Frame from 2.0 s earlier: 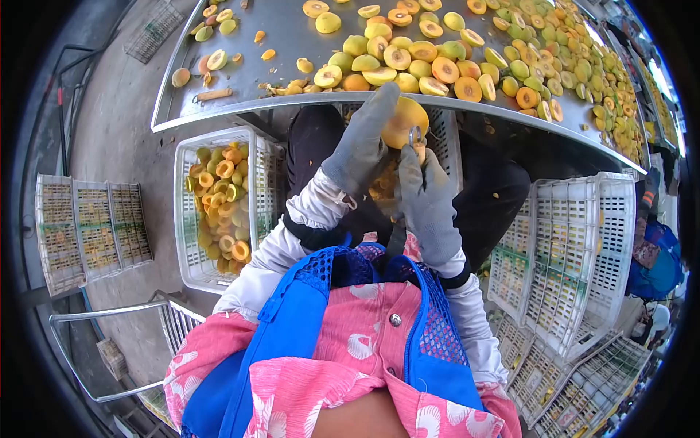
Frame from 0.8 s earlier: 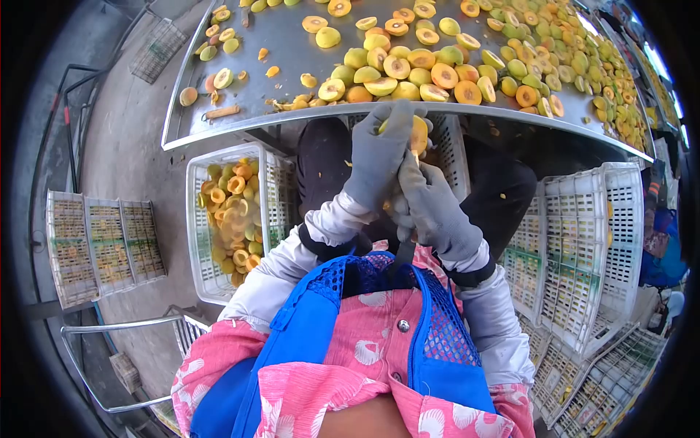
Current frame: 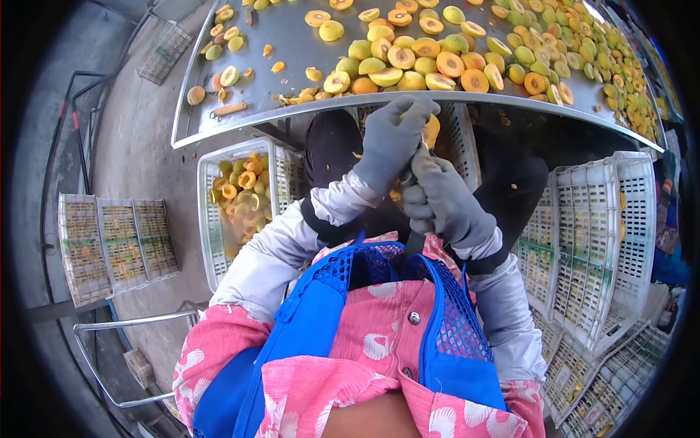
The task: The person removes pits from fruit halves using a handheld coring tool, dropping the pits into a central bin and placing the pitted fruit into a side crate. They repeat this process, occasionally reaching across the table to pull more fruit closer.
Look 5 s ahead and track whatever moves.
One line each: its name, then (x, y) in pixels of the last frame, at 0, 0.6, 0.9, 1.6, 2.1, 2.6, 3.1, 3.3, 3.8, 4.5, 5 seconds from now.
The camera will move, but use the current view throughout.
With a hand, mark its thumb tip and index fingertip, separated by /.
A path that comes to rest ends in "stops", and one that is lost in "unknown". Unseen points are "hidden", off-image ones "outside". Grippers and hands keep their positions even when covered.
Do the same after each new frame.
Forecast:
wooden-handled loop coring tool: (423, 148) (425, 142) (425, 140) (415, 159) (427, 141) (397, 109) (388, 151) (389, 153) (396, 166) (398, 163) (427, 151)
yellow peach half: (429, 130) (436, 132) (434, 132) (291, 175) hidden hidden hidden hidden hidden hidden hidden
yellow-green peach half: (337, 82) (337, 82) (337, 82) (337, 82) (338, 77) (364, 115) (366, 136) (371, 139) (390, 144) (334, 152) hidden
left hand: (423, 100)/(432, 109) (438, 108)/(442, 116) (428, 97)/(449, 113) (277, 157)/(289, 155) (338, 69)/(326, 63) (377, 113)/(368, 87) (341, 116)/(382, 103) (345, 111)/(387, 107) (375, 107)/(406, 125) (319, 128)/(343, 135) (343, 73)/(340, 54)
right hand: (419, 145)/(412, 179) (421, 142)/(414, 178) (428, 140)/(415, 175) (425, 151)/(412, 179) (425, 136)/(418, 153) (386, 105)/(378, 116) (375, 165)/(383, 172) (374, 167)/(385, 170) (381, 165)/(381, 185) (412, 157)/(400, 192) (420, 151)/(418, 167)

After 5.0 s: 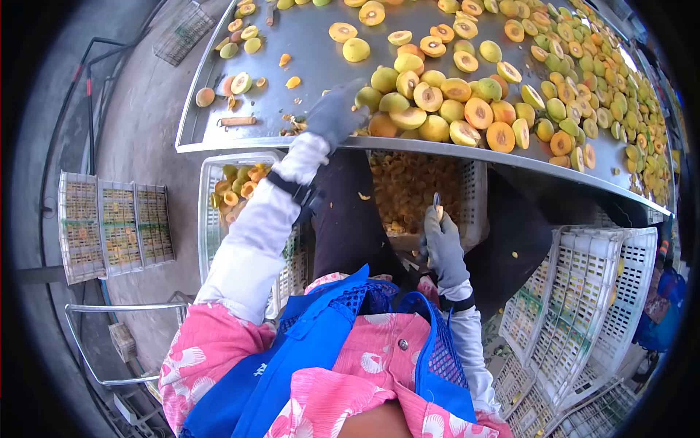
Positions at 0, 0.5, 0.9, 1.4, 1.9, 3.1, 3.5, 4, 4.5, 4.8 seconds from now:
wooden-handled loop coring tool: (437, 209) (399, 183) (399, 199) (403, 207) (402, 220) (408, 236) (412, 224) (436, 198) (417, 187) (417, 195)
yellow-green peach half: (367, 99) (374, 128) (394, 162) (401, 176) (413, 185) (413, 187) hidden hidden hidden hidden
yellow-green peach half: (384, 79) (384, 79) (384, 79) (384, 79) (384, 79) (384, 79) (384, 79) (392, 77) (377, 105) (411, 178)
left hand: (363, 109)/(362, 85) (370, 138)/(368, 114) (369, 152)/(368, 129) (391, 191)/(388, 181) (409, 163)/(423, 174) (419, 175)/(435, 190) (291, 183)/(277, 165) (392, 86)/(396, 62) (364, 106)/(371, 101) (386, 145)/(428, 142)
right hand: (430, 209)/(425, 223) (390, 195)/(401, 196) (383, 212)/(397, 211) (379, 216)/(385, 218) (386, 216)/(382, 244) (420, 227)/(402, 259) (413, 224)/(404, 254) (439, 199)/(424, 223) (407, 191)/(399, 215) (404, 204)/(398, 217)

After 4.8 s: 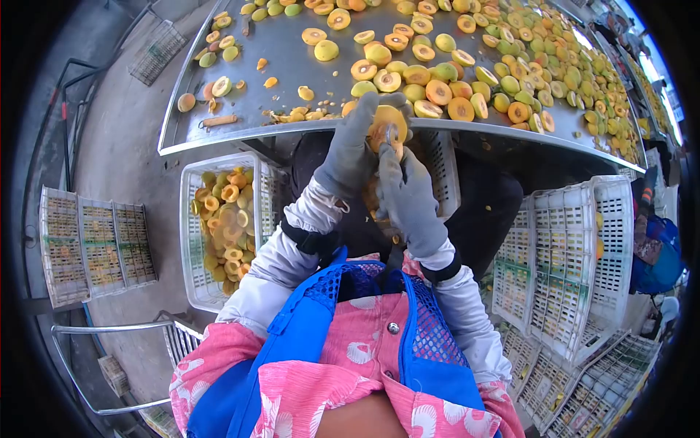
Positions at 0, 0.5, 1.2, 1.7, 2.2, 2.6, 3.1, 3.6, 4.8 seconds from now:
wooden-handled loop coring tool: (393, 143) (413, 155) (434, 164) (450, 171) (403, 179) (416, 196) (419, 170) (403, 138) (305, 74)
yellow-green peach half: (386, 127) (414, 133) (454, 160) (453, 157) hidden hidden hidden hidden hidden
yellow peach half: (326, 50) (326, 50) (326, 50) (326, 50) (326, 50) (326, 50) (337, 51) (391, 115) (223, 120)
left hand: (363, 100)/(396, 101) (402, 105)/(417, 105) (454, 127)/(454, 140) (441, 127)/(455, 146) (288, 147)/(286, 147) (354, 78)/(348, 77) (347, 55)/(338, 44) (395, 117)/(392, 93) (218, 114)/(218, 112)
right hand: (382, 150)/(379, 168) (398, 160)/(397, 163) (443, 172)/(423, 204) (466, 183)/(446, 210) (401, 177)/(393, 196) (411, 190)/(405, 209) (412, 165)/(407, 177) (390, 148)/(390, 157) (295, 82)/(309, 76)

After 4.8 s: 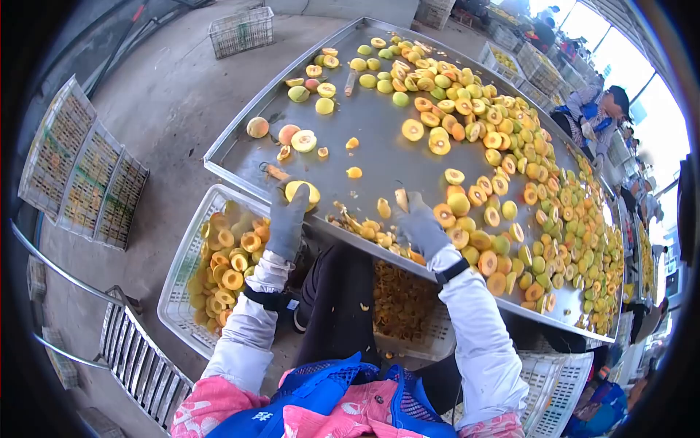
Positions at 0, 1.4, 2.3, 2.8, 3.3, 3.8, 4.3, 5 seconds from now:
wooden-handled loop coring tool: (401, 199) (333, 178) stops
wooden-handled loop coring tool: (350, 82) (429, 190) (478, 345) (476, 348) (480, 355) (484, 353) (466, 347) (459, 341)
yellow peach half: (302, 194) (294, 174) (490, 337) (504, 344) (493, 331) (493, 342) (472, 335) (465, 324)
left hand: (304, 190)/(301, 182) (306, 168)/(299, 155) (499, 324)/(502, 313) (516, 326)/(517, 322) (509, 313)/(498, 322) (508, 326)/(504, 335) (482, 305)/(486, 321) (471, 302)/(476, 318)
right hand: (393, 207)/(404, 204) (438, 184)/(415, 190) (470, 355)/(468, 352) (463, 352)/(463, 341) (476, 352)/(461, 356) (479, 356)/(462, 370) (466, 348)/(447, 363) (456, 343)/(440, 357)

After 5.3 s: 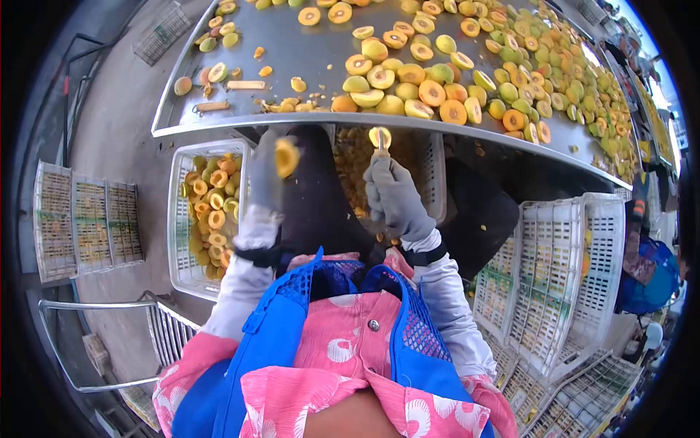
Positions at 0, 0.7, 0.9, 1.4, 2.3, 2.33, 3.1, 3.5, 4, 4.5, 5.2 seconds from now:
wooden-handled loop coring tool: (381, 151) (395, 146) (389, 147) (378, 133) (375, 148) (372, 149) (448, 181) (440, 125) (383, 151) (380, 165) (381, 168)
yellow-green peach half: (357, 84) (354, 80) (347, 76) (371, 112) (384, 132) (382, 134) hidden hidden hidden hidden hidden
yellow-green peach half: (419, 109) (419, 109) (419, 109) (419, 109) (419, 109) (419, 109) (430, 111) (420, 135) (380, 129) (383, 136) (389, 148)
left hand: (269, 136)/(282, 133) (362, 80)/(352, 73) (328, 59)/(347, 67) (357, 90)/(371, 97) (368, 102)/(394, 117) (366, 105)/(393, 120) (442, 118)/(436, 103) (420, 127)/(428, 121) (374, 108)/(381, 101) (359, 105)/(387, 108) (387, 121)/(395, 128)
right hand: (377, 156)/(370, 174) (395, 152)/(405, 159) (385, 153)/(397, 160) (366, 146)/(374, 149) (369, 158)/(361, 183) (372, 158)/(361, 185) (440, 182)/(434, 195) (449, 129)/(426, 134) (371, 168)/(385, 166) (363, 178)/(380, 169) (374, 175)/(363, 201)

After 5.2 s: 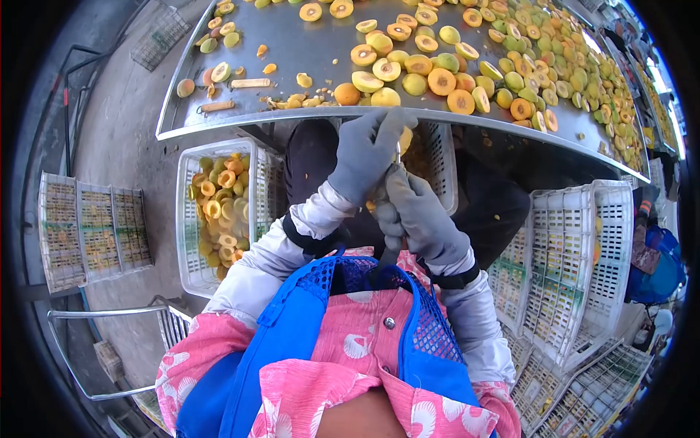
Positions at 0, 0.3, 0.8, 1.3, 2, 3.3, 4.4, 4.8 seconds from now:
wooden-handled loop coring tool: (397, 160) (398, 160) (398, 159) (400, 151) (405, 135) (398, 142) (417, 161) (356, 134)
yellow-green peach half: (367, 81) (367, 81) (367, 81) (367, 81) (365, 91) (402, 120) hidden hidden
yellow-orange peach half: (386, 69) (386, 69) (386, 69) (386, 69) (386, 69) (386, 69) (376, 41) (342, 65)
left hand: (401, 112)/(409, 119) (399, 110)/(409, 128) (397, 110)/(413, 131) (248, 151)/(251, 155) (362, 92)/(345, 86) (391, 87)/(411, 93) (371, 63)/(372, 47) (351, 65)/(342, 61)
right hand: (390, 167)/(380, 194) (392, 163)/(384, 195) (400, 159)/(385, 185) (402, 153)/(389, 173) (393, 145)/(395, 156) (390, 145)/(380, 166) (399, 183)/(404, 189) (348, 151)/(352, 160)

